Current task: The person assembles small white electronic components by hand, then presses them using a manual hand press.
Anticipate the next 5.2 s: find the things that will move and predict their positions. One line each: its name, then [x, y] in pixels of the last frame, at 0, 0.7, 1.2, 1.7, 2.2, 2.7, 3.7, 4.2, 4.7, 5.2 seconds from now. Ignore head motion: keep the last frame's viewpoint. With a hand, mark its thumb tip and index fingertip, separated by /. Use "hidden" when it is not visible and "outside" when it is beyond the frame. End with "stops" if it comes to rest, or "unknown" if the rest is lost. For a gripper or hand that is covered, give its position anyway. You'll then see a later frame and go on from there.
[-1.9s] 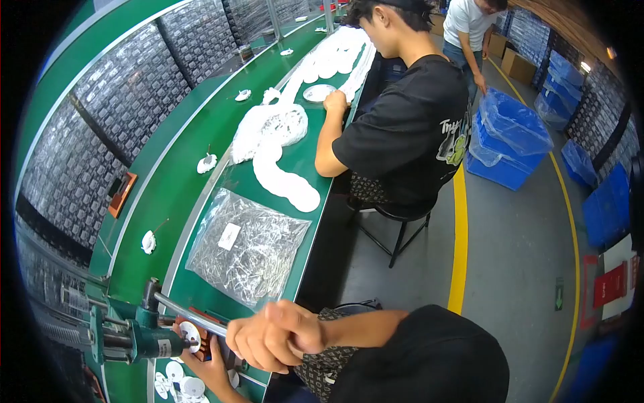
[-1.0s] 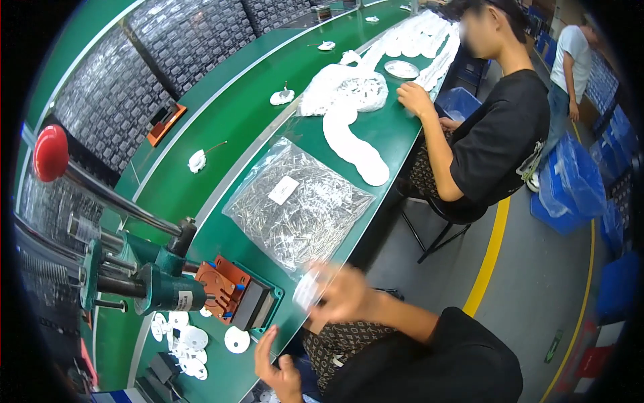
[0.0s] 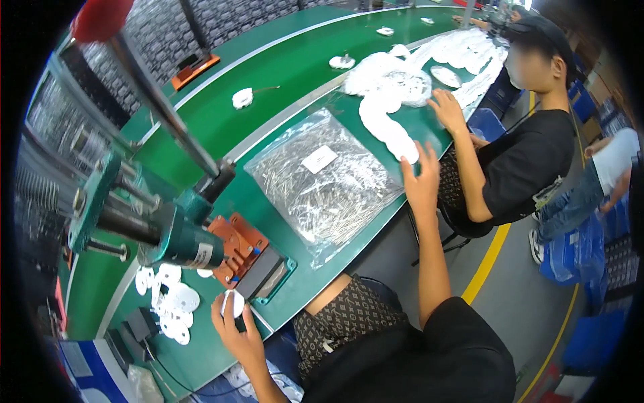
white plastic disc: [232, 303] [248, 308] [244, 303] [244, 304] [257, 312] [259, 313] [254, 316] [254, 314] [250, 319] [246, 323]
left hand: [246, 310]/[232, 296] [255, 313]/[244, 301] [261, 310]/[243, 297] [265, 313]/[241, 297] [276, 322]/[253, 303] [277, 322]/[255, 303] [272, 319]/[249, 301] [271, 321]/[242, 298] [269, 321]/[230, 294] [266, 340]/[245, 324]
right hand: [403, 159]/[415, 145] [328, 237]/[328, 230] [340, 242]/[342, 235] [351, 230]/[350, 225] [290, 308]/[290, 300] [266, 323]/[267, 315] [262, 316]/[252, 309] [268, 323]/[260, 318] [261, 332]/[244, 326] [305, 309]/[297, 309]

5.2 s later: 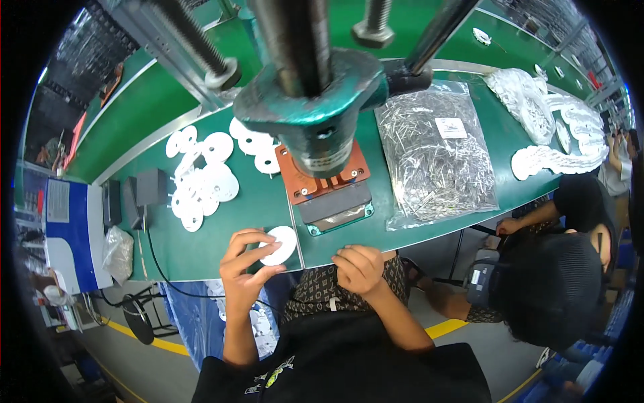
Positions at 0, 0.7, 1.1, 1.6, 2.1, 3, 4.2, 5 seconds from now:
white plastic disc: [279, 245] [333, 172] [325, 150] [323, 160] [318, 154] [314, 180] [465, 88] [478, 92]
press lever with red knob: [443, 28] [443, 28] [443, 28] [443, 28] [428, 41] outside stops
left hand: [287, 272]/[276, 244] [339, 203]/[331, 174] [337, 182]/[317, 148] [343, 187]/[327, 143] [338, 178]/[322, 136] [326, 195]/[308, 154] [227, 184]/[214, 162] [237, 186]/[221, 159]
right hand: [339, 258]/[335, 255] [330, 259]/[326, 256] [332, 255]/[327, 250] [372, 253]/[372, 258] unknown

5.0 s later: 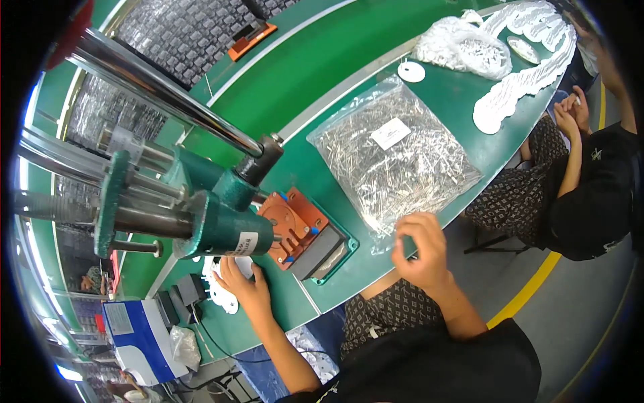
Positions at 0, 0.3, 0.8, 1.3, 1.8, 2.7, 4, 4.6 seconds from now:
white plastic disc: [243, 266] [246, 264] [270, 273] [271, 276] [285, 281] [308, 289] [287, 224] [292, 227]
left hand: [253, 267]/[231, 252] [250, 266]/[232, 248] [265, 282]/[253, 271] [284, 293]/[271, 278] [290, 298]/[282, 287] [318, 304]/[308, 291] [312, 246]/[283, 227] [318, 238]/[278, 214]
right hand: [403, 239]/[405, 233] [389, 231]/[388, 217] [390, 221]/[390, 214] [391, 225]/[393, 219] [393, 225]/[394, 220] [314, 298]/[310, 294] [319, 300]/[321, 297] [328, 110]/[298, 57]

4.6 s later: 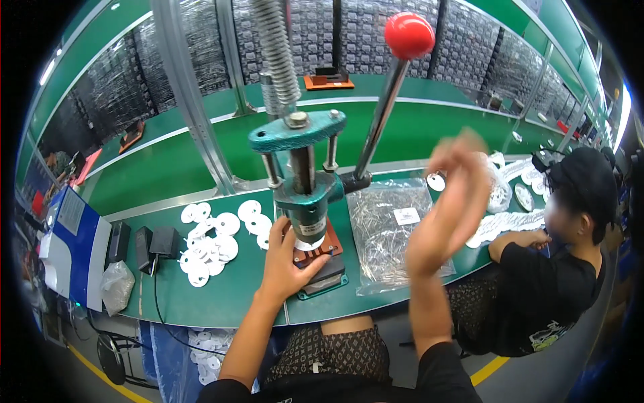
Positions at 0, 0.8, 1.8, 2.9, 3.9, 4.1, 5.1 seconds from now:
white plastic disc: [309, 240] [303, 238] [299, 236] [304, 245] [311, 243] [308, 243] [284, 230]
press lever with red knob: [383, 111] [394, 234] [381, 244] [377, 256] [375, 265] [371, 265] [352, 235]
left hand: [323, 259]/[305, 224] [312, 258]/[300, 224] [305, 257]/[289, 233] [306, 266]/[300, 257] [317, 263]/[311, 252] [315, 262]/[307, 252] [291, 252]/[275, 214]
right hand: [450, 177]/[447, 150] [492, 313]/[423, 344] [465, 339]/[410, 355] [435, 355]/[422, 361] [443, 356]/[419, 364] [438, 350]/[414, 359] [477, 329]/[419, 332]

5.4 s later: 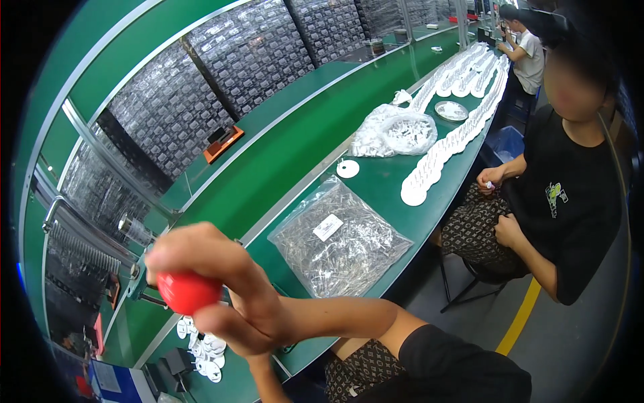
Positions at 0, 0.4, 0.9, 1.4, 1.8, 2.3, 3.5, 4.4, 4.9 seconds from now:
white plastic disc: [247, 304] [250, 306] [322, 365] [295, 236] [353, 166] [354, 168] [343, 172] stops
white plastic disc: hidden hidden [217, 310] hidden hidden hidden [248, 350] [262, 361] [293, 358]
press lever with red knob: [206, 280] [158, 191] [169, 215] stops
left hand: [265, 317]/[235, 298] [263, 312]/[241, 305] [327, 380]/[312, 352] [247, 368]/[242, 344] [231, 337]/[224, 321] [234, 339]/[234, 328] [272, 364]/[260, 355] [289, 371]/[277, 365] [323, 365]/[307, 353]
right hand: [212, 334]/[162, 258] [162, 220]/[167, 159] [321, 364]/[318, 355] [305, 257]/[304, 233] [351, 177]/[362, 163] [351, 179]/[359, 164] [341, 299]/[341, 292] [352, 305]/[358, 298] [323, 356]/[322, 355]

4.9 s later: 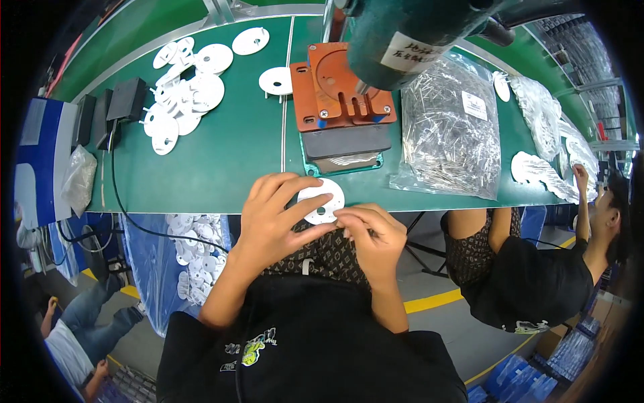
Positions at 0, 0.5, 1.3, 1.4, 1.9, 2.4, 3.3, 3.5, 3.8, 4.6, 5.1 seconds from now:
white plastic disc: [321, 200] [319, 200] [362, 136] [360, 113] [355, 83] [351, 81] [314, 182] [355, 204] [492, 85] stops
press lever with red knob: [538, 12] [538, 12] [538, 12] [538, 12] [538, 12] [571, 66] outside stops
left hand: [324, 223]/[325, 197] [322, 223]/[327, 196] [339, 173]/[343, 140] [341, 150]/[344, 116] [351, 114]/[337, 65] [370, 124]/[358, 67] [319, 222]/[306, 164] [298, 234]/[304, 186] [278, 201]/[290, 137] [262, 140]/[252, 117] [292, 126]/[266, 91]
right hand: [341, 216]/[339, 213] [325, 217]/[330, 215] [349, 229]/[364, 206] [348, 229]/[363, 204] [438, 188]/[460, 168] unknown

